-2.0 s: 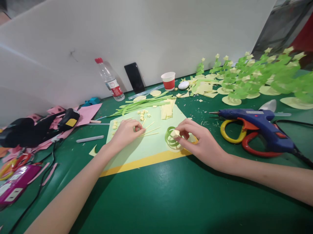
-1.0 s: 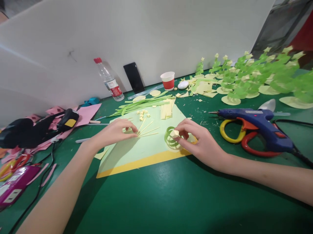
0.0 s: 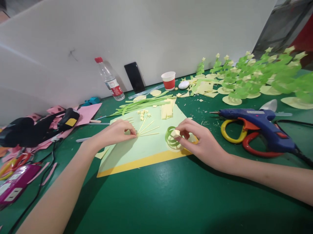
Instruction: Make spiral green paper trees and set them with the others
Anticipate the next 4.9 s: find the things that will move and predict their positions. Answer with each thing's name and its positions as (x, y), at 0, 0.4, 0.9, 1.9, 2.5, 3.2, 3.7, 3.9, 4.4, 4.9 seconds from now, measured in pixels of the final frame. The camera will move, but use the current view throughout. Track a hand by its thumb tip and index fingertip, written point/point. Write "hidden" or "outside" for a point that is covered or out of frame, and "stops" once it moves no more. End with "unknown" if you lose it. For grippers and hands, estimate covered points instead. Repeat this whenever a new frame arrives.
thin yellow paper stick: (150, 135) (150, 135) (150, 133) (152, 131) (157, 130) (158, 125) stops
left hand: (136, 136)/(135, 140) (137, 136)/(135, 140) (137, 136)/(135, 138) (139, 134)/(138, 137) (148, 132)/(149, 133) (152, 130)/(148, 133) (155, 131)/(154, 135) (161, 135)/(159, 139) (162, 139)/(161, 145) (164, 144)/(163, 147)

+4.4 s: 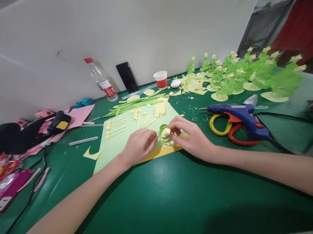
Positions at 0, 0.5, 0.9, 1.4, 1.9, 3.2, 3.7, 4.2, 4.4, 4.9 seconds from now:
green spiral paper tree with star: (166, 135) (167, 134) (165, 134) (165, 135) (165, 136) (166, 136) (170, 118) (165, 129) stops
left hand: (155, 137)/(155, 142) (157, 141)/(157, 145) (152, 135)/(157, 134) (157, 141)/(166, 124) (158, 140)/(167, 127) (156, 139)/(162, 123) (153, 135)/(156, 122) (148, 125)/(154, 116) (151, 117)/(159, 111) (165, 105)/(175, 108)
right hand: (167, 133)/(168, 137) (167, 133)/(169, 137) (168, 132)/(167, 135) (168, 133)/(168, 135) (167, 135)/(167, 131) (168, 131)/(171, 135) (172, 114)/(175, 117) (166, 127)/(166, 129) (168, 128)/(165, 129) (174, 126)/(167, 119)

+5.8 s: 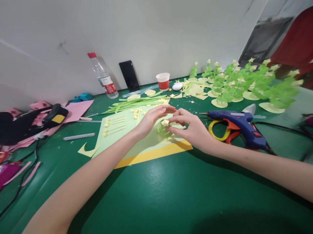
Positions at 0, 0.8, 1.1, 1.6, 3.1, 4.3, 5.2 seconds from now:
left hand: (167, 110)/(174, 111) (160, 114)/(166, 110) (145, 123)/(142, 132) (155, 138)/(148, 149) (157, 139)/(152, 148) stops

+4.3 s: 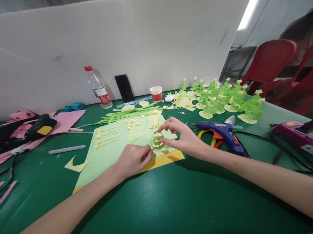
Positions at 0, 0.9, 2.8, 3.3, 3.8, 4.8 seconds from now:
green spiral paper tree with star: (158, 143) (160, 142) (272, 107) stops
right hand: (161, 140)/(158, 135) (160, 143)/(159, 140) (275, 73)/(271, 75) (283, 66)/(285, 66) (275, 34)/(288, 51) (124, 139)/(124, 133)

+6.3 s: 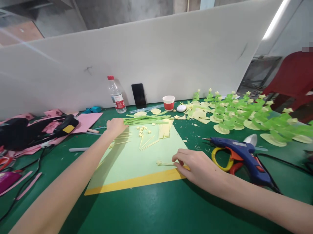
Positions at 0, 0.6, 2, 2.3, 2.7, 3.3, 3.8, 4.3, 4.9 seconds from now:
long green paper strip: (139, 120) (133, 95) (226, 179) (228, 185) (229, 186) (234, 190) (234, 187) (232, 189) (228, 190)
left hand: (127, 123)/(125, 120) (124, 88)/(124, 89) (188, 146)/(190, 138) (193, 152)/(194, 143) (185, 145)/(194, 145) (191, 155)/(194, 157) (188, 151)/(195, 149) (184, 146)/(195, 149) (180, 137)/(184, 143)
right hand: (178, 161)/(173, 166) (186, 146)/(181, 150) (196, 138)/(189, 144) (194, 139)/(187, 143) (196, 144)/(191, 151) (194, 147)/(196, 157) (198, 141)/(198, 150) (194, 141)/(197, 151) (192, 146)/(184, 154)

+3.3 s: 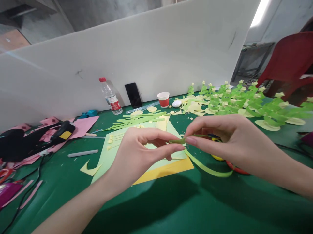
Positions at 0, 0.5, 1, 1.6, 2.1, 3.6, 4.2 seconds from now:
long green paper strip: (223, 175) (222, 172) (221, 174) (218, 176) (221, 185) (220, 187) (217, 192)
left hand: (182, 146)/(185, 148) (180, 143)/(186, 140) (176, 139)/(185, 141) (171, 130)/(175, 136) (176, 137)/(179, 137) (176, 140)/(180, 142) (172, 136)/(180, 141)
right hand: (184, 138)/(187, 148) (188, 132)/(189, 141) (184, 132)/(187, 142) (183, 138)/(177, 146) (185, 134)/(183, 148) (182, 141)/(181, 151) (178, 146)/(180, 158)

